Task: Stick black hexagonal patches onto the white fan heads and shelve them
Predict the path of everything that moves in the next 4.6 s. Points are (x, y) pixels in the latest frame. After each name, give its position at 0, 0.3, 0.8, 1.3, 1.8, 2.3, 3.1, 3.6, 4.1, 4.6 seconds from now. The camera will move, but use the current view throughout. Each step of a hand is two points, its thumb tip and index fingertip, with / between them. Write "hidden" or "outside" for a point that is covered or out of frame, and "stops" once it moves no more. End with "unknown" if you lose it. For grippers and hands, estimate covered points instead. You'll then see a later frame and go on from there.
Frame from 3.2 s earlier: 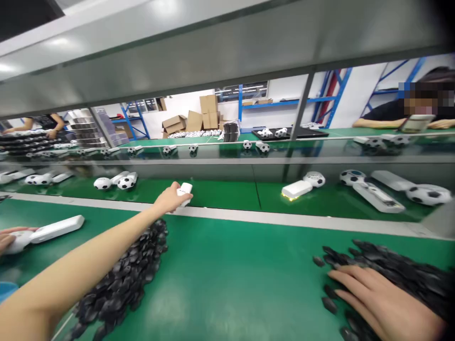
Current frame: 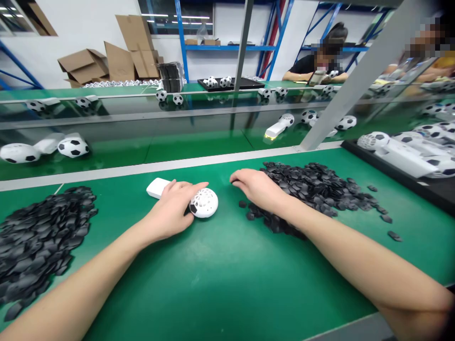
white soccer-ball handheld fan: (188, 198) (187, 198) (189, 198) (197, 194) (205, 198) (204, 196) (205, 195) (207, 195) (209, 195) (217, 205)
left hand: (189, 210)/(208, 186) (216, 225)/(208, 186) (215, 215)/(208, 192) (213, 224)/(216, 192) (200, 226)/(219, 194) (217, 231)/(220, 195) (215, 221)/(219, 184) (215, 220)/(221, 189) (216, 222)/(221, 199) (194, 227)/(220, 200)
right hand: (236, 182)/(231, 185) (212, 211)/(212, 213) (208, 212)/(206, 190) (243, 205)/(242, 202) (228, 203)/(222, 202) (219, 218)/(214, 225) (213, 222)/(215, 202) (211, 222)/(217, 206) (244, 174)/(244, 176) (242, 180)/(235, 184)

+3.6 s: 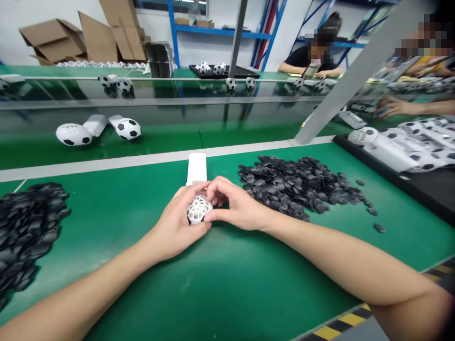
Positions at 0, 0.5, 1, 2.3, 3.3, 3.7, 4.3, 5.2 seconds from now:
white soccer-ball handheld fan: (198, 191) (204, 191) (202, 205) (199, 199) (210, 202) (212, 199) (143, 126) (179, 126)
white soccer-ball handheld fan: (82, 131) (82, 131) (82, 131) (82, 131) (82, 131) (82, 131) (82, 131) (216, 131)
left hand: (207, 218)/(213, 185) (209, 221)/(214, 196) (184, 228)/(213, 197) (205, 222)/(210, 193) (202, 218)/(205, 192) (200, 215)/(204, 195) (142, 143)/(131, 129) (208, 163)/(207, 143)
right hand: (202, 222)/(209, 204) (238, 168)/(238, 170) (236, 175)/(229, 179) (205, 214)/(204, 221) (205, 212)/(209, 212) (203, 210)/(209, 210) (255, 172)/(259, 167) (260, 167)/(252, 169)

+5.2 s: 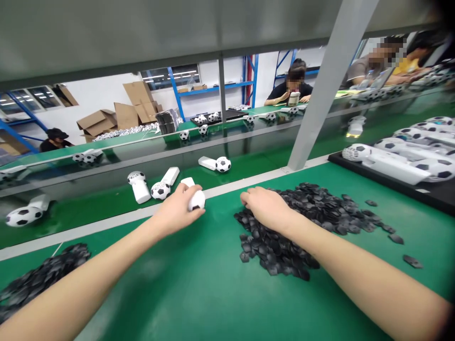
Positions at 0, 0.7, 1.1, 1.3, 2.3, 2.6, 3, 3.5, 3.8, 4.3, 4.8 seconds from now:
white soccer-ball handheld fan: (193, 195) (191, 263) (194, 244) (189, 254) (184, 263) (192, 262) (182, 245) (182, 245) (179, 247) stops
left hand: (203, 209)/(202, 191) (227, 265)/(207, 241) (213, 246)/(193, 217) (215, 251)/(195, 213) (215, 258)/(207, 231) (215, 262)/(208, 227) (186, 248)/(206, 222) (186, 248)/(207, 223) (210, 264)/(206, 221) (215, 262)/(207, 223) (216, 261)/(207, 225)
right hand: (253, 204)/(247, 207) (249, 213)/(246, 214) (236, 221)/(233, 224) (223, 229)/(219, 232) (207, 256)/(205, 231) (212, 240)/(211, 228) (237, 217)/(235, 218) (218, 241)/(213, 239) (214, 243)/(215, 248) (216, 247)/(213, 252) (211, 251)/(208, 256)

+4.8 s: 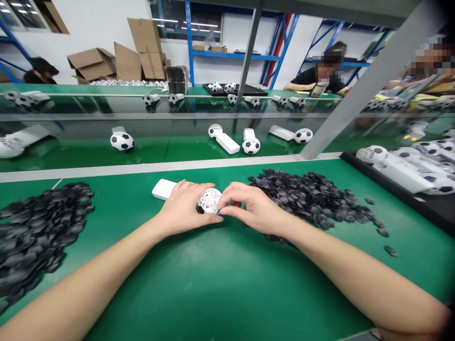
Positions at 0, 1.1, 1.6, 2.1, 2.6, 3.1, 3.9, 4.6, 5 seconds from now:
white soccer-ball handheld fan: (193, 197) (203, 196) (209, 193) (210, 194) (209, 195) (208, 191) (210, 191) (211, 194) (212, 195)
left hand: (223, 219)/(216, 189) (223, 225)/(218, 190) (219, 222)/(221, 196) (209, 223)/(226, 202) (210, 224)/(226, 200) (223, 222)/(226, 200) (219, 220)/(225, 194) (224, 224)/(225, 201) (205, 221)/(214, 196)
right hand: (223, 209)/(220, 213) (239, 187)/(240, 182) (243, 192)/(237, 192) (226, 205)/(220, 208) (226, 203)/(222, 206) (218, 214)/(221, 213) (217, 212)/(226, 211) (243, 191)/(246, 187) (235, 196)/(232, 198)

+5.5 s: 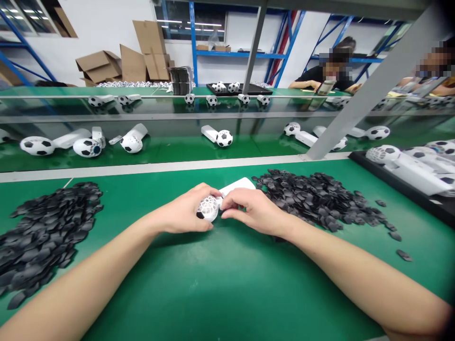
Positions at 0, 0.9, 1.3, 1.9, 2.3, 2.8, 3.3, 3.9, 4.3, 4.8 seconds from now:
white soccer-ball handheld fan: (221, 200) (206, 163) (243, 116) stops
white soccer-ball handheld fan: (134, 139) (134, 139) (153, 132) (184, 170) (196, 191) (190, 194) stops
soccer-ball fan with exposed circuit board: (90, 145) (90, 145) (90, 145) (90, 145) (90, 145) (141, 133) (149, 140) (188, 152) (200, 170) (198, 172)
small white plastic cover: (115, 140) (115, 140) (115, 140) (115, 140) (115, 140) (115, 140) (115, 140) (115, 140) (184, 128) (185, 130)
left hand: (210, 226)/(223, 200) (204, 183)/(202, 164) (182, 138)/(179, 134) (200, 178)/(191, 168) (216, 222)/(209, 192) (154, 136)/(149, 131) (141, 147)/(143, 140) (172, 148)/(180, 153) (185, 139)/(182, 139) (186, 138)/(184, 138)
right hand: (224, 215)/(222, 214) (237, 186)/(240, 184) (258, 189)/(252, 189) (265, 185)/(256, 189) (255, 184)/(254, 191) (254, 186)/(254, 193) (254, 186)/(253, 192) (245, 184)/(243, 173) (224, 180)/(223, 152) (217, 180)/(215, 176)

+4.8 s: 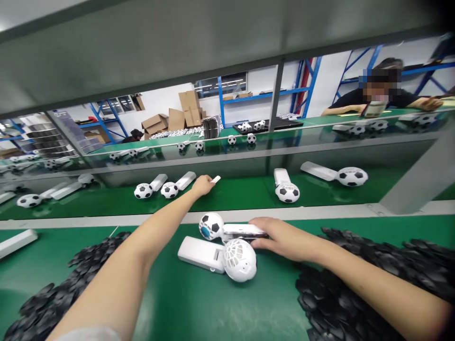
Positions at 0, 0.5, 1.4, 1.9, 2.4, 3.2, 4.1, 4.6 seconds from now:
soccer-ball fan with exposed circuit board: (229, 229) (241, 241) (241, 241) (229, 235) (230, 202) (262, 233) (268, 235) (269, 233)
left hand: (216, 182)/(214, 181) (224, 208)/(224, 202) (290, 271)/(281, 211) (213, 246)/(221, 218) (224, 182)/(228, 181) (238, 180)/(241, 185) (254, 189)/(242, 183) (253, 193)/(239, 182)
right hand: (253, 243)/(250, 234) (267, 240)/(257, 220) (380, 250)/(341, 227) (405, 207)/(366, 193) (387, 206)/(350, 198) (352, 292)/(337, 250) (341, 306)/(330, 268) (337, 307)/(326, 273)

